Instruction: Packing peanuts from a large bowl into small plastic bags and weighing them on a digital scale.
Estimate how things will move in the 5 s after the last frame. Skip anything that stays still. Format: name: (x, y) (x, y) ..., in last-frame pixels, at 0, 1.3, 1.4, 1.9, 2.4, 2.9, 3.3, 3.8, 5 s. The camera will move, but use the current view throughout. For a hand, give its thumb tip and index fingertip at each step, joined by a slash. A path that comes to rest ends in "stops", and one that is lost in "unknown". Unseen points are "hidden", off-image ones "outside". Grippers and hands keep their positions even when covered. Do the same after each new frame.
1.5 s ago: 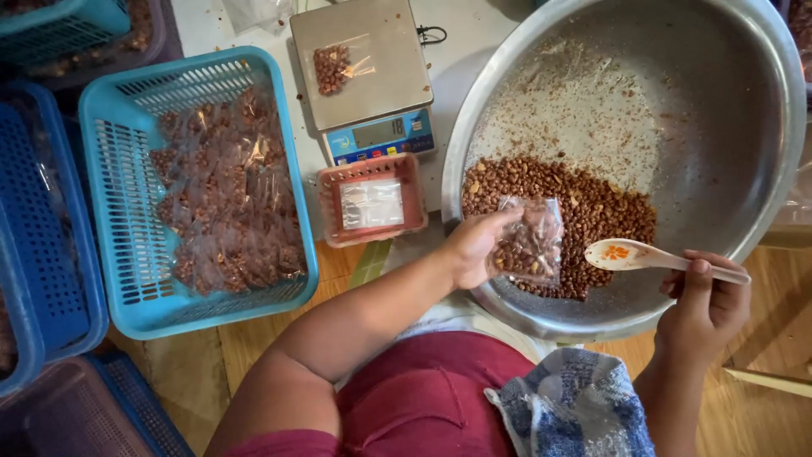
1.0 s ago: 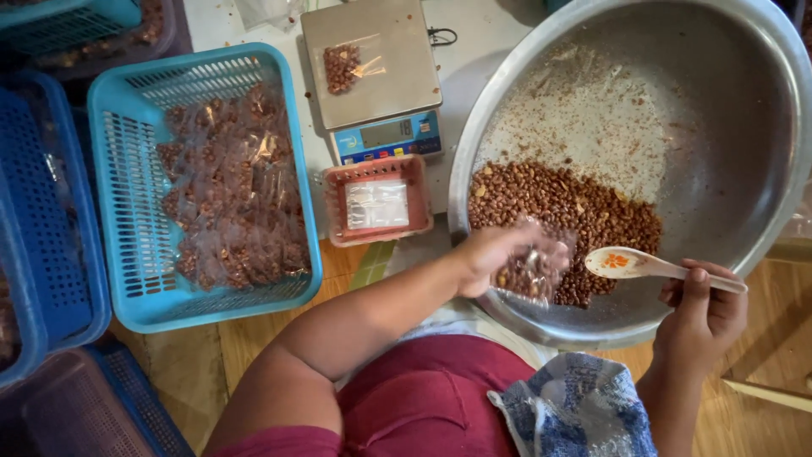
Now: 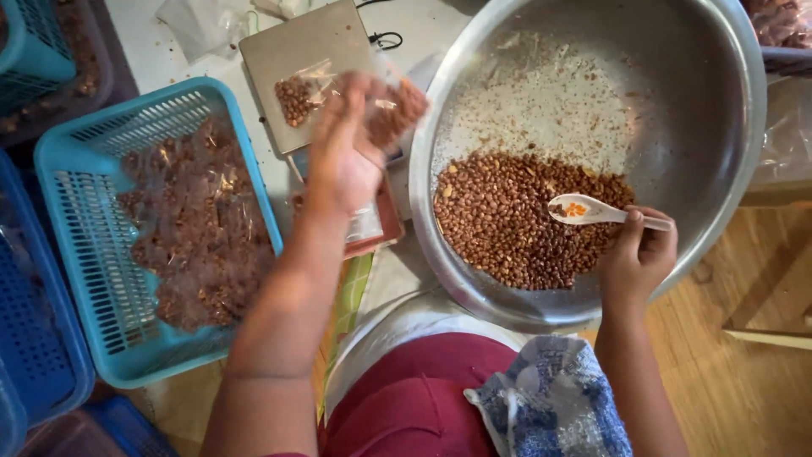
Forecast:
white plastic spoon with orange motif: (603, 213) (658, 215) (662, 209) (646, 218) (604, 243) (528, 247) (546, 244) (517, 237) (586, 190)
small clear bag of peanuts: (302, 96) (294, 88) (284, 89) hidden hidden hidden hidden hidden hidden
small clear bag of peanuts: (395, 109) (311, 88) (291, 98) hidden hidden hidden hidden hidden hidden
small clear bag of peanuts: hidden hidden hidden hidden hidden (328, 173) (361, 211) (365, 209) (511, 222)
left hand: (364, 94)/(383, 96) (325, 103)/(312, 77) (279, 98)/(285, 82) (152, 115)/(165, 108) (347, 201)/(355, 202) (337, 172)/(335, 155) (350, 199)/(361, 193) (365, 231)/(363, 197) (509, 251)/(507, 210)
right hand: (639, 212)/(632, 214) (729, 222)/(708, 220) (728, 216)/(716, 211) (698, 237)/(694, 217) (643, 230)/(644, 245) (543, 234)/(537, 242) (573, 230)/(567, 237) (536, 224)/(526, 226) (617, 205)/(607, 195)

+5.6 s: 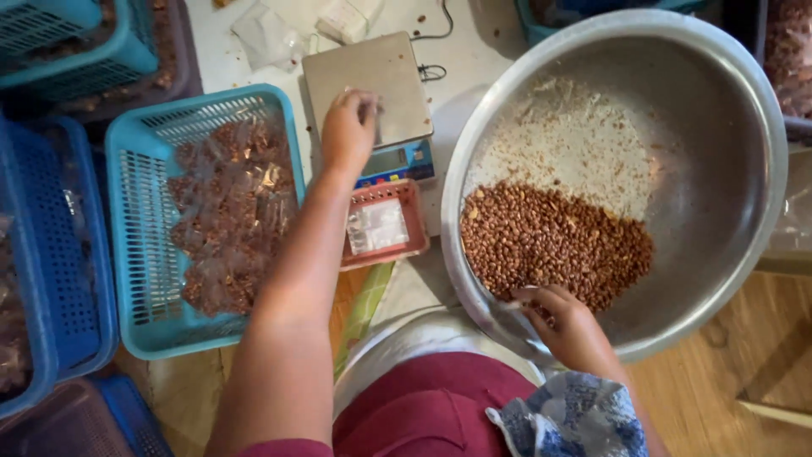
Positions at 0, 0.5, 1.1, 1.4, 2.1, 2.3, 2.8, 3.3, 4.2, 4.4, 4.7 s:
white plastic spoon with orange motif: (518, 305) (534, 295) (523, 291) (539, 275) (549, 269) (579, 248) (628, 223) (638, 289) (606, 278) stops
small clear bag of peanuts: (368, 112) (364, 109) (364, 109) (364, 109) (364, 109) (364, 109) (364, 109) (410, 155) (504, 246) (511, 249) (509, 258)
small clear bag of peanuts: hidden hidden (359, 192) (370, 199) (413, 213) (488, 248) (540, 241) (370, 99) (347, 79) stops
left hand: (371, 105)/(375, 98) (393, 228)/(384, 214) (362, 182)/(375, 182) (363, 187)/(371, 171) (410, 202)/(421, 203) (490, 254)/(489, 240) (546, 268)/(556, 229) (372, 81)/(379, 79) (505, 235)/(519, 207) (510, 234)/(512, 229) (513, 242)/(528, 236)
right hand: (528, 311)/(517, 291) outside/(557, 456) (532, 308)/(530, 287) (549, 290)/(552, 279) (563, 261)/(561, 264) (608, 239)/(607, 242) (659, 248)/(652, 241) (675, 303)/(677, 301) (646, 290)/(644, 288) stops

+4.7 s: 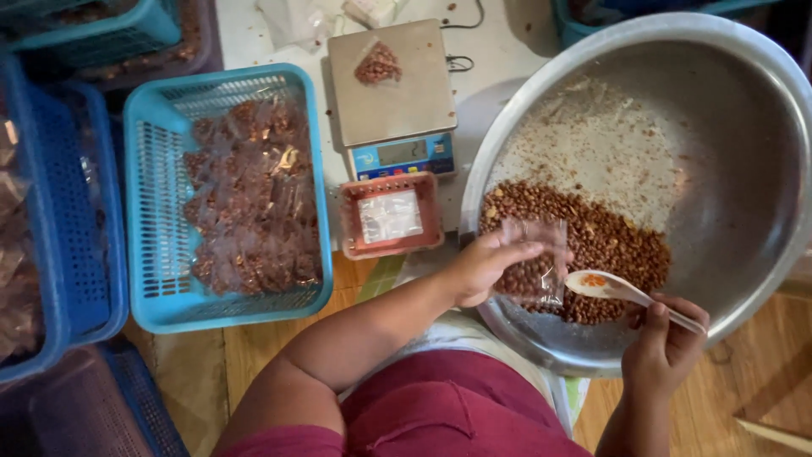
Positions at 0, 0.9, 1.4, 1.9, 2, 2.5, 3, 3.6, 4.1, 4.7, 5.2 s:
small clear bag of peanuts: (530, 263) (377, 96) (377, 96) (377, 96) (377, 96) (389, 112) (523, 244) (436, 176) (402, 131) (369, 86) (369, 86)
small clear bag of peanuts: (377, 65) (495, 150) (530, 269) (502, 192) (431, 95) (372, 66) (372, 66) (372, 66) (389, 65) (533, 254) (536, 273)
left hand: (536, 246)/(551, 241) (487, 130)/(476, 111) (532, 253)/(558, 234) (485, 168)/(510, 184) (431, 89)/(448, 98) (395, 101)/(395, 95) (518, 226)/(539, 211) (441, 164)/(462, 177) (409, 85)/(390, 46) (527, 243)/(543, 223) (531, 255)/(566, 251)
right hand: (663, 305)/(661, 304) (655, 296)/(661, 294) (651, 307)/(652, 306) stops

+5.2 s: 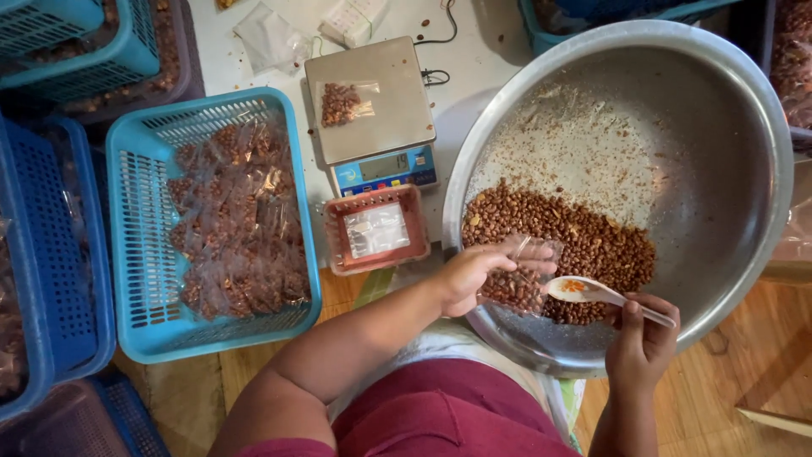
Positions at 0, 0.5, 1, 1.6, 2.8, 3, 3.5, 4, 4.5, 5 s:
white plastic spoon with orange motif: (601, 293) (601, 290) (604, 290) (599, 291) (528, 257) (540, 249) (605, 239) (664, 247) (551, 284) (504, 256)
small clear bag of peanuts: (520, 275) (485, 236) (512, 281) (340, 115) hidden hidden hidden hidden hidden hidden
small clear bag of peanuts: hidden hidden hidden hidden hidden (362, 207) (510, 244) (559, 266) (381, 145) (374, 140)
left hand: (516, 258)/(549, 252) (483, 219)/(502, 226) (518, 261)/(535, 266) (329, 107)/(322, 85) (379, 227)/(380, 221) (365, 197)/(378, 191) (511, 258)/(513, 257) (556, 282)/(562, 260) (390, 147)/(372, 114) (384, 257)/(376, 230)
right hand: (635, 302)/(635, 302) (635, 298)/(635, 296) (636, 300)/(635, 300) (634, 299)/(639, 296) (536, 246)/(539, 253) (550, 238)/(550, 241) (633, 225)/(635, 231) (689, 261)/(690, 258) (556, 294)/(559, 275) (506, 237)/(503, 243)

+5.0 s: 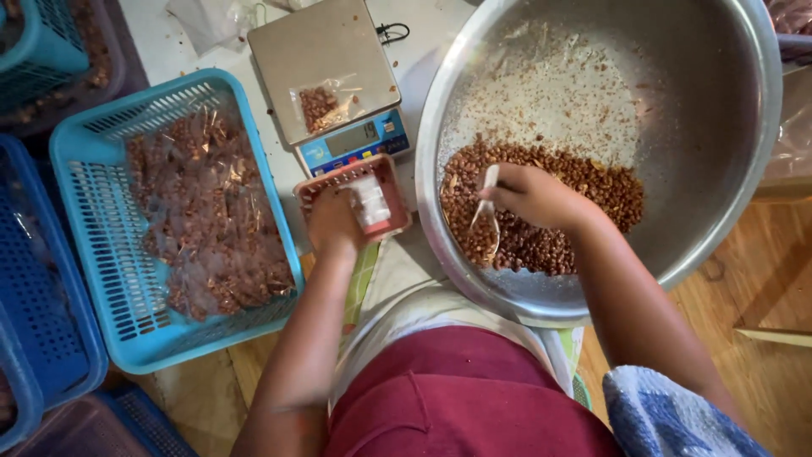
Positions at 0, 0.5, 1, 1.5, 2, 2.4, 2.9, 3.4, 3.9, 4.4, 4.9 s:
white plastic spoon with orange motif: (486, 212) (561, 181) (617, 158) (619, 161) (564, 222) (527, 220) (607, 184) (633, 186) (626, 198) (624, 202) (507, 226)
small clear bag of peanuts: (324, 105) (324, 105) (324, 105) (324, 105) (316, 103) (312, 101) (516, 227) (445, 185) (328, 99) hidden hidden
small clear bag of peanuts: hidden (408, 160) (514, 204) (527, 209) (334, 65) (299, 73) (299, 73) (299, 73) (315, 91) hidden hidden
left hand: (369, 230)/(357, 204) (395, 157)/(419, 145) (515, 224)/(516, 204) (538, 236)/(532, 195) (335, 61)/(341, 52) (333, 96)/(334, 89) (513, 256)/(536, 207) (436, 183)/(453, 188) (315, 98)/(323, 81) (215, 146)/(223, 137) (375, 216)/(358, 191)
right hand: (485, 192)/(483, 198) (578, 159)/(573, 161) (649, 140)/(653, 149) (657, 147)/(663, 154) (590, 209)/(590, 209) (550, 210)/(550, 217) (637, 187)/(643, 188) (677, 188)/(678, 191) (670, 199)/(676, 201) (665, 204)/(665, 205) (511, 206)/(511, 201)

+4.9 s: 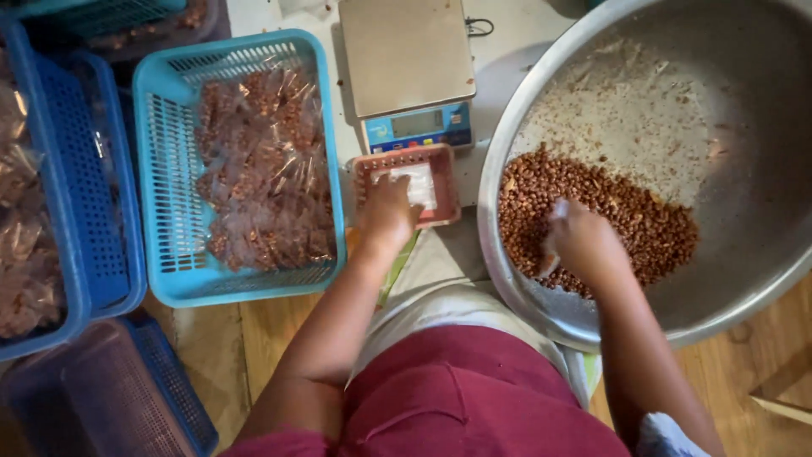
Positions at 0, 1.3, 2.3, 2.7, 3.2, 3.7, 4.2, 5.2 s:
white plastic spoon with orange motif: (556, 235) (671, 180) (603, 203) (561, 218) (616, 201) (672, 182) (713, 178) (703, 208)
small clear bag of peanuts: hidden (567, 206) (405, 78) (397, 79) (397, 79) (397, 79) (397, 79) (272, 99)
small clear bag of peanuts: hidden hidden hidden hidden (476, 165) (575, 209) (570, 224) (389, 39)
left hand: (419, 201)/(407, 173) (558, 226)/(559, 222) (424, 104)/(409, 71) (410, 186)/(407, 177) (475, 145)/(500, 151) (578, 234)/(577, 213) (565, 216)/(583, 226) (264, 91)/(266, 88)
right hand: (565, 216)/(564, 211) (714, 164)/(713, 174) (619, 221)/(617, 218) (588, 218)/(585, 216) (658, 194)/(649, 198) (714, 178)/(705, 183) (773, 170)/(773, 178) (774, 209)/(757, 209)

